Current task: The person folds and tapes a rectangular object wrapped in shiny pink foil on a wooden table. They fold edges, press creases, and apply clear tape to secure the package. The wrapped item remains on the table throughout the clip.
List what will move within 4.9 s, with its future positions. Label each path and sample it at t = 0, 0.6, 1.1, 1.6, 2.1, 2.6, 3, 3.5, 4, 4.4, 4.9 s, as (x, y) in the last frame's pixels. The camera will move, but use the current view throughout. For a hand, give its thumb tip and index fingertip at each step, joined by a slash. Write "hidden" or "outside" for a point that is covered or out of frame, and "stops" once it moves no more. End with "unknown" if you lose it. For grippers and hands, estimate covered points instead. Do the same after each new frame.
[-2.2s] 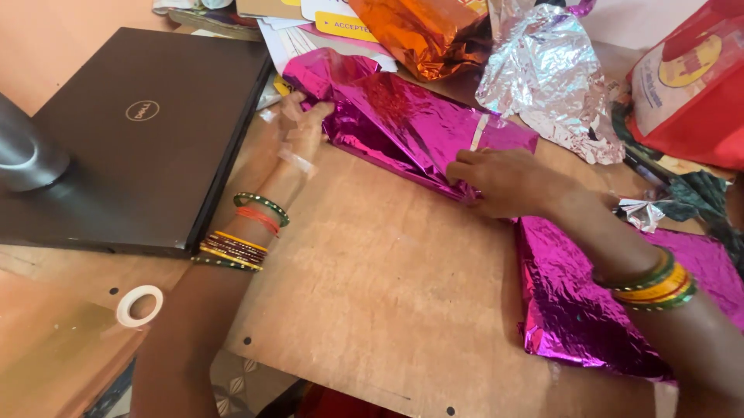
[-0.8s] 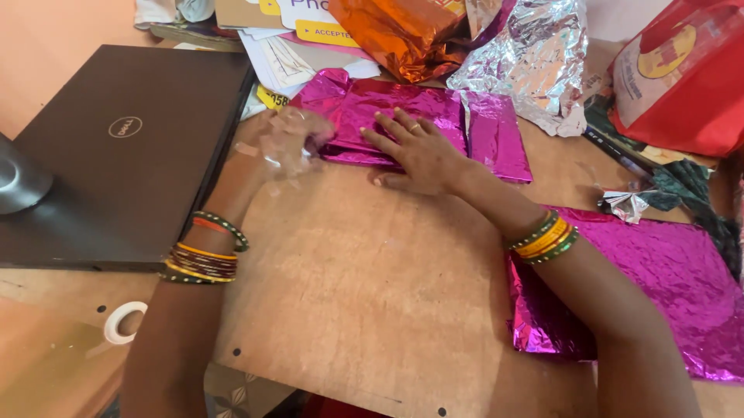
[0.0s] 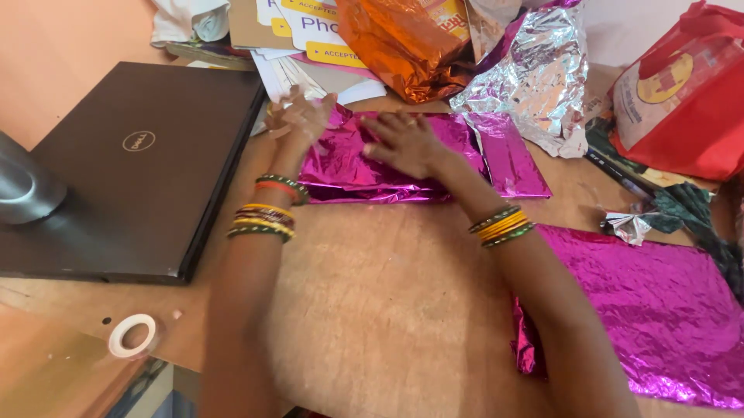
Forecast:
left hand: (337, 100)/(305, 92) (303, 111)/(290, 98) (291, 107)/(299, 105) (296, 107)/(299, 107) (322, 110)/(316, 91) (317, 194)/(322, 168) (314, 192)/(316, 164) (326, 217)/(327, 191) (300, 195)/(308, 187) (326, 197)/(327, 187) (332, 205)/(332, 205)
right hand: (364, 152)/(364, 117) (353, 183)/(347, 137) (343, 197)/(340, 165) (351, 205)/(347, 191) (363, 201)/(349, 163) (358, 197)/(355, 183) (360, 197)/(359, 182) (363, 195)/(365, 186) (356, 209)/(352, 191) (352, 208)/(359, 199) (362, 222)/(362, 213)

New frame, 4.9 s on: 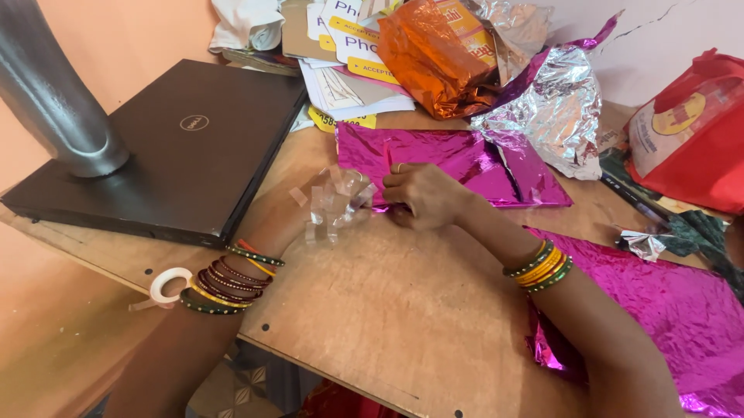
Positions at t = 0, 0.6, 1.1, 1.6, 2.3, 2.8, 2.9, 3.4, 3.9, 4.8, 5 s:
partly wrapped pink foil package: (449, 167) (449, 172) (455, 174) (452, 176) (456, 180) (447, 194) (443, 196) (454, 197) (456, 191) (469, 181) (466, 183)
left hand: (372, 194)/(371, 196) (365, 146)/(360, 138) (366, 140)/(362, 129) (375, 151)/(367, 138) (372, 146)/(349, 132) (362, 166)/(352, 140) (361, 160)/(352, 131) (392, 213)/(388, 197) (379, 194)/(380, 179) (373, 209)/(380, 171) (352, 188)/(352, 136)
right hand: (395, 216)/(396, 208) (408, 164)/(403, 154) (397, 204)/(385, 168) (391, 220)/(380, 172) (366, 248)/(361, 192) (431, 275)/(409, 203) (454, 264)/(423, 190) (438, 265)/(433, 243) (434, 261)/(438, 248) (429, 245)/(438, 233) (434, 232)/(448, 231)

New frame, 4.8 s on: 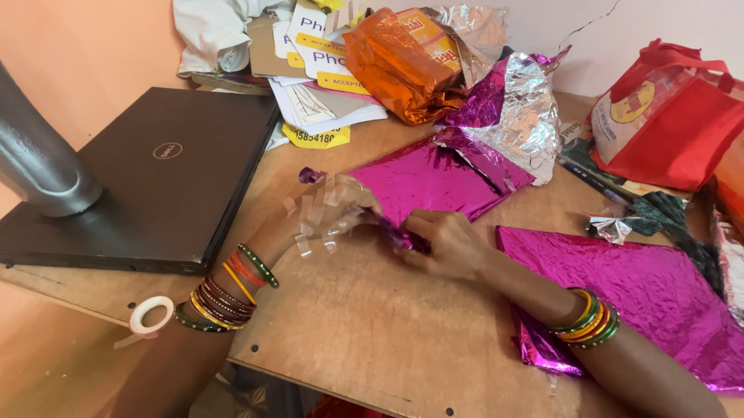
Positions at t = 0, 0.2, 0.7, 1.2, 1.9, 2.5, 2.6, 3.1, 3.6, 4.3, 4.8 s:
partly wrapped pink foil package: (432, 186) (430, 187) (427, 187) (426, 194) (433, 198) (429, 205) (430, 204) (432, 200) stops
left hand: (343, 222)/(347, 183) (319, 204)/(315, 153) (323, 155)/(332, 140) (323, 208)/(328, 189) (334, 196)/(344, 185) (335, 192)/(352, 188) (336, 196)/(351, 192) (315, 173)/(344, 176) (351, 187)/(350, 181) (351, 187)/(352, 170) (346, 193)/(352, 179)
right hand: (402, 251)/(410, 238) (406, 238)/(420, 235) (415, 233)/(419, 241) (449, 240)/(449, 245) (445, 268)/(458, 266) (443, 301)/(441, 283) (434, 296)/(438, 277) (441, 286)/(448, 274) (446, 277)/(449, 264) (444, 280)/(454, 218) (441, 277)/(447, 238)

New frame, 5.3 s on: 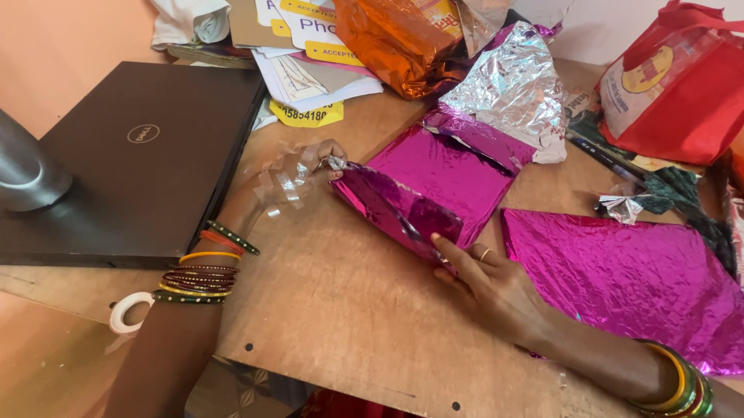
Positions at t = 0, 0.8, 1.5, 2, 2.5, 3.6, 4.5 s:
partly wrapped pink foil package: (432, 179) (433, 179) (432, 180) (437, 184) (440, 183) (443, 177) (448, 178)
left hand: (346, 174)/(345, 164) (290, 151)/(331, 148) (333, 164)/(338, 158) (355, 160)/(353, 157) (359, 152)/(350, 161) (364, 155)/(358, 146) (423, 184)/(390, 144)
right hand: (437, 277)/(436, 232) (446, 268)/(454, 211) (447, 272)/(443, 255) (456, 246)/(466, 220) (462, 235)/(477, 208) (459, 236)/(478, 196) (462, 228)/(474, 214)

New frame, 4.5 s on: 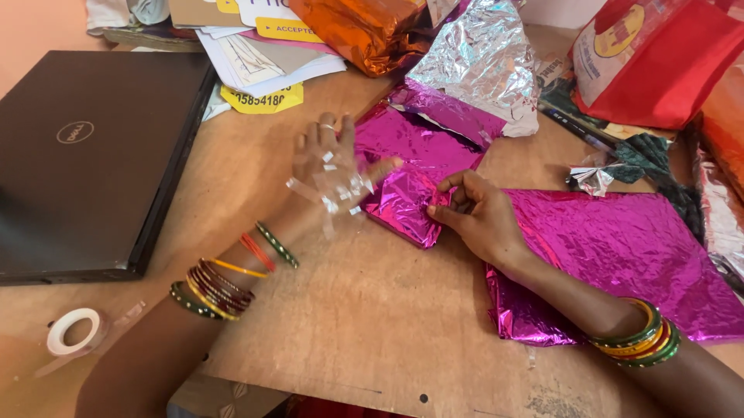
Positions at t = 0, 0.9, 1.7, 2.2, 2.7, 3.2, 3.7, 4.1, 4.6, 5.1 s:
partly wrapped pink foil package: (412, 158) (413, 163) (412, 163) (412, 161) (409, 167) (408, 166) (400, 173) (393, 172) stops
left hand: (385, 166)/(349, 126) (397, 188)/(384, 149) (375, 200)/(377, 191) (355, 234)/(351, 215) (356, 246)/(356, 222) (337, 249)/(342, 227) (351, 286)/(350, 250) (411, 324)/(408, 265) (395, 308)/(399, 298) (391, 288)/(385, 279)
right hand: (429, 210)/(440, 194) (441, 243)/(440, 222) (442, 250)/(441, 233) (439, 252)/(438, 240) (434, 252)/(438, 241) (434, 254)/(429, 242) (435, 254)/(426, 237) (431, 259)/(435, 242) (434, 256)/(428, 236) (432, 265)/(419, 252)

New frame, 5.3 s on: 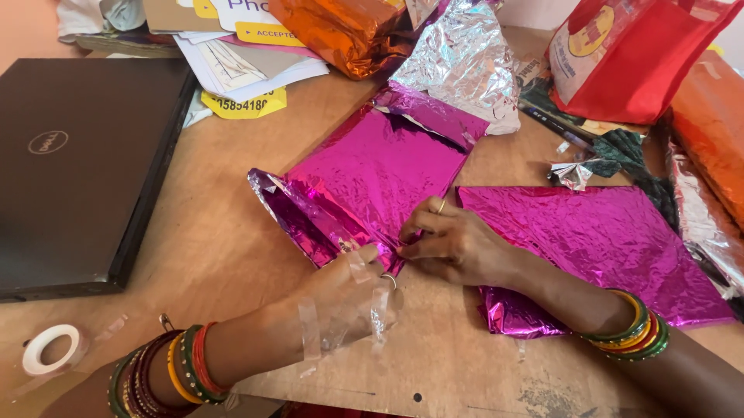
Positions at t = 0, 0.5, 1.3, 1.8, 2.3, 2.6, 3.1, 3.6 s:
left hand: (398, 307)/(391, 310) (376, 275)/(386, 262) (399, 217)/(406, 201) (396, 212)/(405, 192) (368, 297)/(387, 274) (391, 315)/(386, 274) (378, 293)/(382, 284) (360, 297)/(386, 282)
right hand: (415, 267)/(402, 255) (421, 278)/(413, 267) (418, 255)/(405, 248) (411, 250)/(413, 244) (413, 258)/(411, 248) (416, 260)/(415, 250) (415, 263)/(409, 246) (406, 267)/(403, 253)

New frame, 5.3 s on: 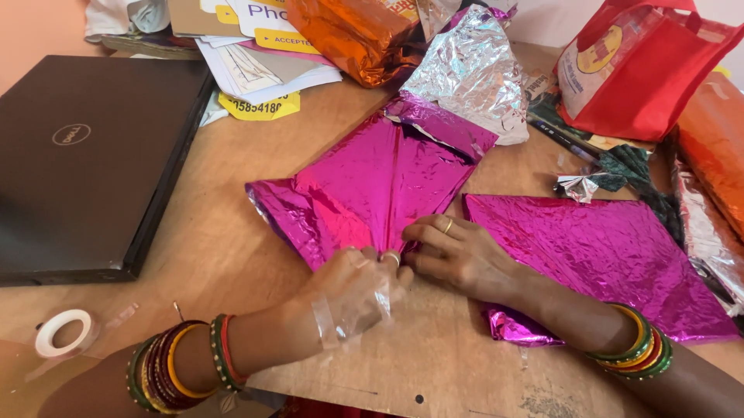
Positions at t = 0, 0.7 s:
left hand: (374, 293)/(380, 278) (386, 321)/(383, 304)

